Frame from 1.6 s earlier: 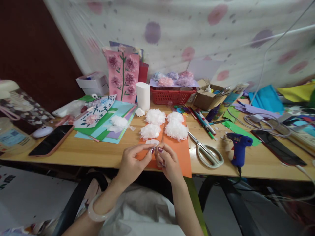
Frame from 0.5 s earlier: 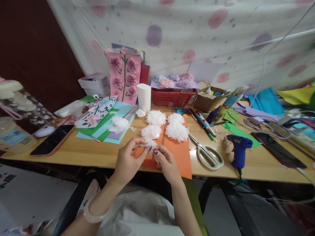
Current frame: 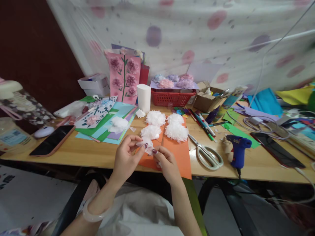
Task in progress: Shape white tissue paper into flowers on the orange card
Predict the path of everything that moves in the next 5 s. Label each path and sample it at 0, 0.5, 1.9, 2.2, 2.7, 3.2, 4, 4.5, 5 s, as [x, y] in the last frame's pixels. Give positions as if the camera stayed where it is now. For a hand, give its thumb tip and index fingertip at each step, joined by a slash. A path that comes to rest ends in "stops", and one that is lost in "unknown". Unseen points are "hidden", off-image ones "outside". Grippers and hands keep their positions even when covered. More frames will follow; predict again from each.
small layered white tissue squares: [149, 147] [147, 145] hidden [171, 151] [169, 152] [167, 151] [163, 152] stops
left hand: [147, 146]/[141, 142] [139, 138]/[132, 135] [163, 149]/[166, 148] [166, 154]/[168, 157] [166, 155]/[168, 152] [161, 152]/[163, 155] [156, 149]/[156, 151] [153, 146]/[149, 149] [156, 147]/[153, 146]

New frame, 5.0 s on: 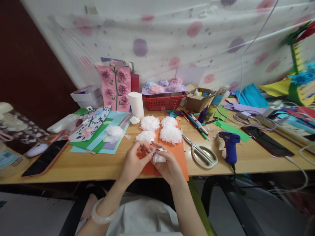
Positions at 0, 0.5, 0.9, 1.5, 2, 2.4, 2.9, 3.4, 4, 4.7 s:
small layered white tissue squares: [159, 157] [158, 156] [157, 155] [159, 155] [147, 150] [147, 153] [147, 157] [144, 151] [144, 148] [145, 152]
left hand: [151, 152]/[147, 152] [149, 152]/[148, 153] [147, 148]/[144, 152] [141, 145]/[137, 149] [146, 155]/[142, 158] [147, 156]/[140, 162] [148, 159]/[139, 165] [139, 149]/[134, 145] [134, 145]/[131, 145] [109, 130]/[110, 127]
right hand: [156, 151]/[155, 143] [156, 160]/[155, 143] [157, 160]/[156, 143] [159, 158]/[160, 144] [156, 158]/[155, 157] [151, 154]/[155, 161] [149, 156]/[150, 160] stops

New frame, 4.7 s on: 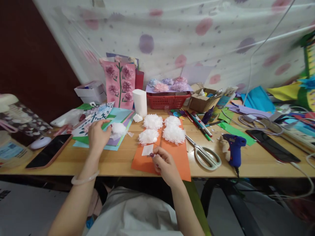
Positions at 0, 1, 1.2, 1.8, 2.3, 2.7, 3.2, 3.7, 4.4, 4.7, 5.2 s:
left hand: [112, 127]/[113, 124] [151, 153]/[147, 154] [152, 155]/[148, 156] [152, 154]/[147, 156] [143, 145]/[135, 146] [136, 142]/[134, 143] [146, 154]/[152, 152] [149, 155]/[144, 155] [145, 156]/[148, 151] [145, 154]/[148, 150] [144, 157]/[148, 153]

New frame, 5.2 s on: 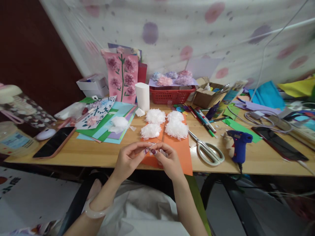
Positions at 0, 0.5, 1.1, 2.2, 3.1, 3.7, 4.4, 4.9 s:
small layered white tissue squares: [152, 147] [151, 148] [153, 150] [149, 144] [162, 148] [171, 150] [167, 150] [156, 140]
left hand: [147, 150]/[150, 147] [149, 151]/[149, 149] [149, 153]/[147, 152] [143, 141]/[140, 140] [122, 118]/[120, 115] [145, 129]/[147, 129] [159, 145]/[160, 145] [153, 141]/[150, 145]
right hand: [151, 150]/[151, 152] [151, 150]/[151, 153] [154, 148]/[153, 153] [153, 150]/[154, 154] [154, 145]/[151, 147] [170, 137]/[168, 139] [171, 136]/[166, 135] [164, 139]/[164, 146]

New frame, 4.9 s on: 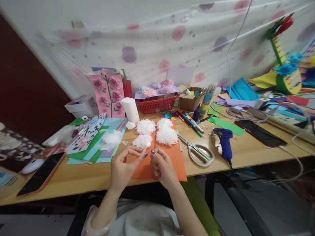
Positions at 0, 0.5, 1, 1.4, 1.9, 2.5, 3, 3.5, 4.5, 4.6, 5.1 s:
small layered white tissue squares: [145, 151] [144, 158] [143, 158] [143, 156] [141, 157] [139, 157] stops
left hand: [143, 153]/[140, 157] [143, 158]/[139, 161] [141, 159]/[140, 153] [137, 156]/[137, 150] [136, 159]/[137, 156] [133, 157]/[136, 151] [127, 157]/[127, 155] [127, 156]/[134, 153] [134, 157]/[138, 156] [133, 156]/[136, 155] [127, 152]/[124, 151]
right hand: [152, 149]/[155, 155] [147, 154]/[149, 159] [145, 155]/[146, 160] [146, 155]/[145, 159] [144, 157]/[144, 160] [143, 157]/[144, 161] stops

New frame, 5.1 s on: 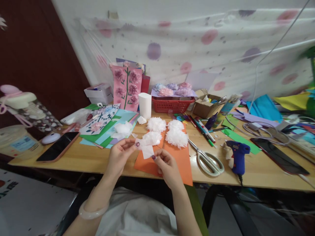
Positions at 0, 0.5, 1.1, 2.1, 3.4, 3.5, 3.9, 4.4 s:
left hand: [140, 144]/[135, 142] [142, 153]/[150, 153] [147, 155]/[148, 157] [149, 156]/[153, 153] [137, 142]/[136, 142] [137, 141]/[136, 142] [130, 138]/[129, 137] [150, 154]/[151, 151]

